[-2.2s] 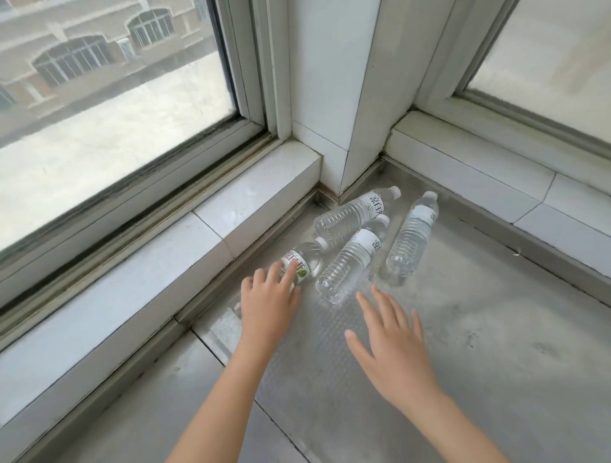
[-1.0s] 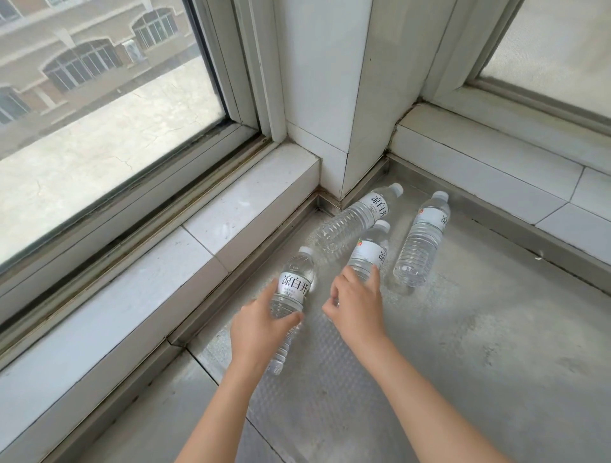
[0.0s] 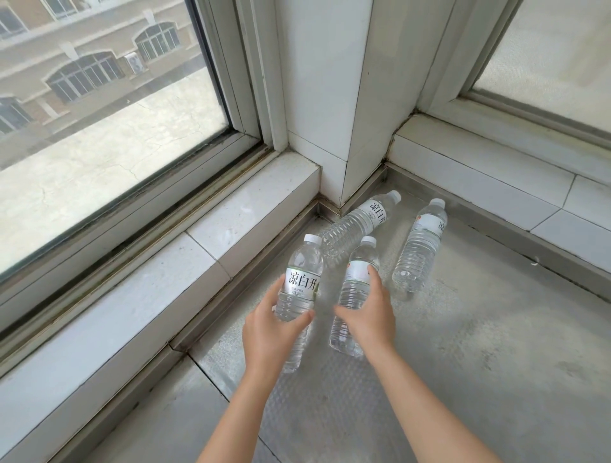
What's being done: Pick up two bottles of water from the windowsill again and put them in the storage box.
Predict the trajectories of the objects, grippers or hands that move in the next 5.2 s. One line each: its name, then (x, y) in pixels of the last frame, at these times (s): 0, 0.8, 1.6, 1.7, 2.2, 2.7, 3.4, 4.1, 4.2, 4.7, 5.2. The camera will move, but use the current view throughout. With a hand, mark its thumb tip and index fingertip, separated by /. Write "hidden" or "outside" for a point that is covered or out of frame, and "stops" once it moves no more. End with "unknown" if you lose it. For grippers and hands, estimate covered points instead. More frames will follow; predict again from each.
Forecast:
clear water bottle with white cap: (298, 299) (281, 334) hidden hidden hidden hidden hidden hidden hidden hidden hidden
clear water bottle with white cap: (355, 294) (354, 318) hidden hidden hidden hidden hidden hidden hidden hidden hidden
left hand: (316, 310)/(288, 272) (310, 345)/(266, 299) unknown
right hand: (334, 305)/(370, 266) (337, 345)/(369, 279) unknown

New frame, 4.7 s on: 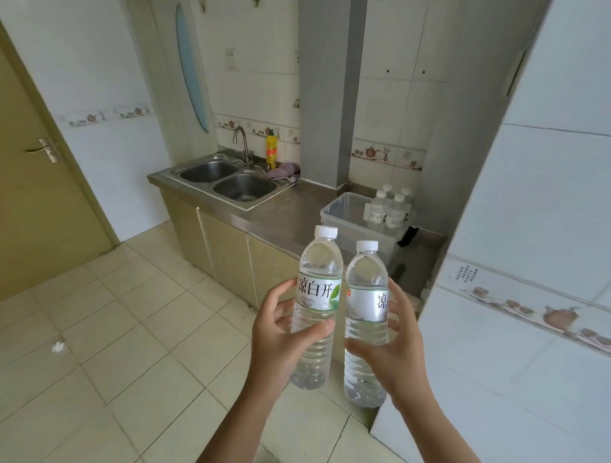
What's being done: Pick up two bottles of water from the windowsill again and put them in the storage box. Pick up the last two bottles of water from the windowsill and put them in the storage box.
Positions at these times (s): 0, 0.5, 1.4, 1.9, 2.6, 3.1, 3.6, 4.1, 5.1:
clear water bottle with white cap: (316, 308) (313, 202) (378, 187) (373, 202) (369, 214) (372, 214) (369, 214) (367, 199) hidden
clear water bottle with white cap: (366, 323) (353, 218) (393, 184) (387, 202) (385, 209) (387, 212) (383, 208) (380, 209) hidden
left hand: (335, 331)/(302, 283) (322, 216)/(309, 191) (383, 202)/(376, 181) (376, 217)/(372, 201) (372, 226)/(372, 211) (373, 229)/(374, 211) (374, 228)/(373, 212) (368, 223)/(374, 202) outside
right hand: (345, 345)/(381, 280) (343, 238)/(370, 205) (380, 200)/(408, 185) (376, 216)/(397, 202) (377, 222)/(398, 210) (379, 223)/(401, 216) (380, 223)/(403, 215) (389, 235)/(410, 233) unknown

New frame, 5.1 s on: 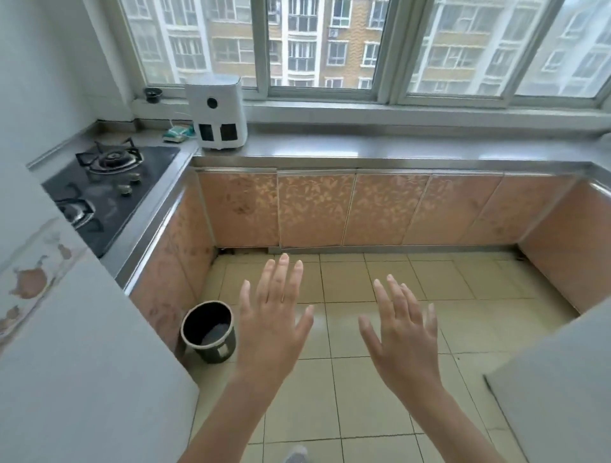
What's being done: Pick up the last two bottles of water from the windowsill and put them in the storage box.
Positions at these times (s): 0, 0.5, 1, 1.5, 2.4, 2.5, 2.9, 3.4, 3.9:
left hand: (308, 308)/(295, 268) (420, 235)/(417, 221) (486, 181)/(483, 164) (531, 160)/(525, 157) outside outside outside outside outside
right hand: (364, 319)/(377, 288) (468, 251)/(485, 245) (515, 188)/(522, 188) (557, 165)/(566, 168) outside outside outside outside outside

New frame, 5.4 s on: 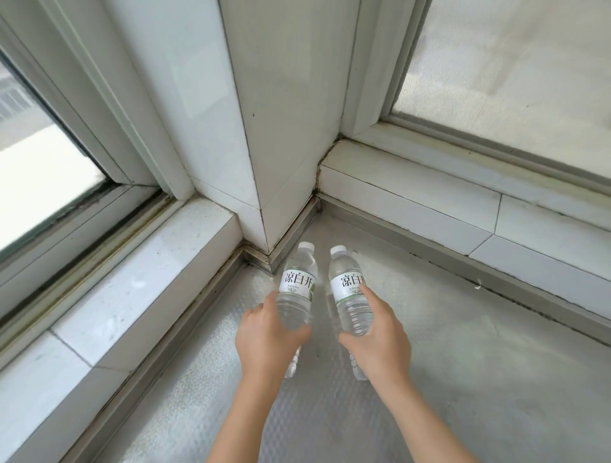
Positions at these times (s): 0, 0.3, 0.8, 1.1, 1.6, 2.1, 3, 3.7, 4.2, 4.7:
clear water bottle with white cap: (294, 301) (277, 343) outside hidden hidden hidden hidden hidden hidden hidden
clear water bottle with white cap: (352, 305) (365, 341) outside hidden hidden hidden hidden hidden hidden hidden
left hand: (307, 322)/(282, 292) (295, 374)/(259, 327) outside unknown
right hand: (341, 335)/(360, 285) (358, 383)/(375, 316) outside unknown

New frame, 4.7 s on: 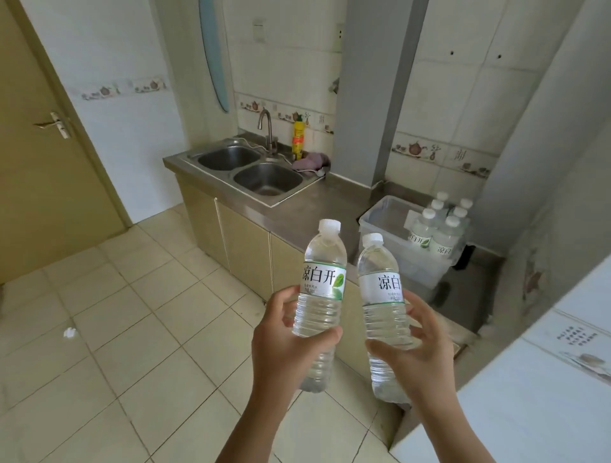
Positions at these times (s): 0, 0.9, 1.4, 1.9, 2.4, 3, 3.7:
clear water bottle with white cap: (320, 303) (385, 177) (415, 186) (413, 200) (408, 206) (415, 191) (416, 215)
clear water bottle with white cap: (384, 313) (415, 194) (418, 193) (414, 188) (411, 203) (404, 210) (404, 212)
left hand: (341, 334)/(308, 293) (391, 195)/(379, 172) (420, 196)/(417, 182) (419, 196)/(416, 204) (413, 208)/(411, 198) (414, 205)/(416, 201) (406, 223)/(420, 206)
right hand: (366, 347)/(394, 295) (400, 206)/(429, 185) (396, 206)/(427, 188) (395, 203)/(421, 180) (395, 212)/(423, 200) stops

